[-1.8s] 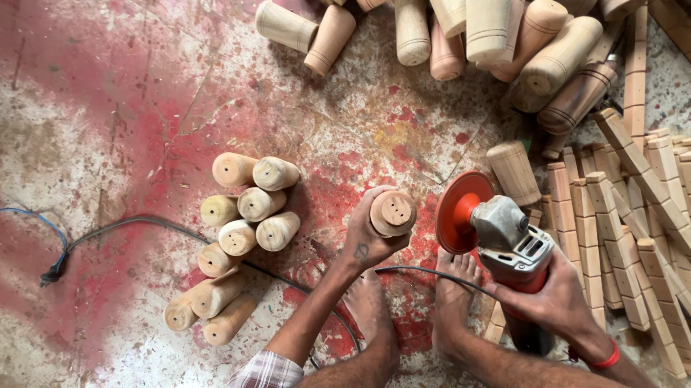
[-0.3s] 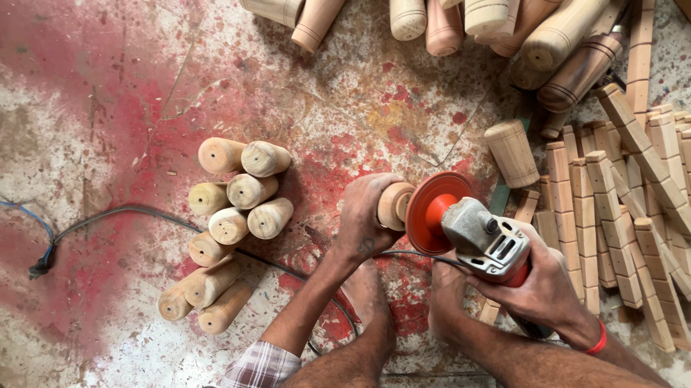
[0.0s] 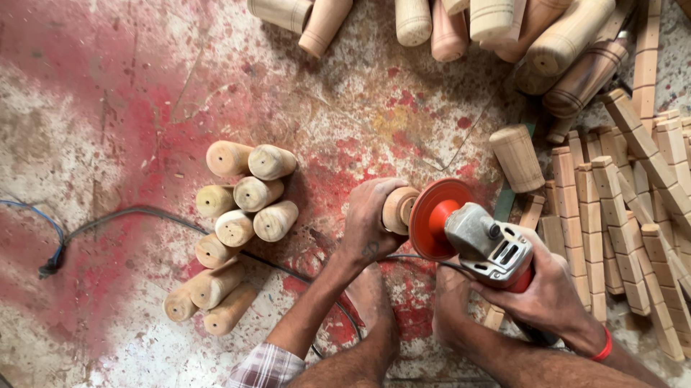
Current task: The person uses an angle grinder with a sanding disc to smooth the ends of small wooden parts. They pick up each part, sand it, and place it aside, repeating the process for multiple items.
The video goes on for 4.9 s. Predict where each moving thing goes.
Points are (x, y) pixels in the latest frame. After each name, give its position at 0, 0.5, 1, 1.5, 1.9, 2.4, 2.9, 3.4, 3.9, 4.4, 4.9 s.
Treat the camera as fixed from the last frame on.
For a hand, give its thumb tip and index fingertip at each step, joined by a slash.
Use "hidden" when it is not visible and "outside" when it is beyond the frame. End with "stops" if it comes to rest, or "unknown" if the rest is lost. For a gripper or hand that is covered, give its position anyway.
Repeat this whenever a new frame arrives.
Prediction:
red angle grinder with sanding disc: (502, 261) (509, 253) (506, 254) (522, 231) (522, 204) (513, 209) (508, 213) (505, 219) stops
tapered turned wooden leg: (397, 210) (398, 210) (396, 210) (372, 189) (361, 199) stops
left hand: (420, 219)/(404, 183) (415, 220)/(401, 184) (414, 221)/(399, 184) (397, 206)/(374, 169) (479, 296)/(489, 249) (468, 291)/(489, 269) (467, 284)/(497, 284) (462, 298)/(490, 292) stops
right hand: (477, 292)/(494, 231) (485, 283)/(504, 228) (485, 286)/(502, 233) (505, 238)/(518, 210) (514, 196)/(518, 179) (501, 206)/(510, 183) (494, 215)/(503, 190) (493, 223)/(500, 201) stops

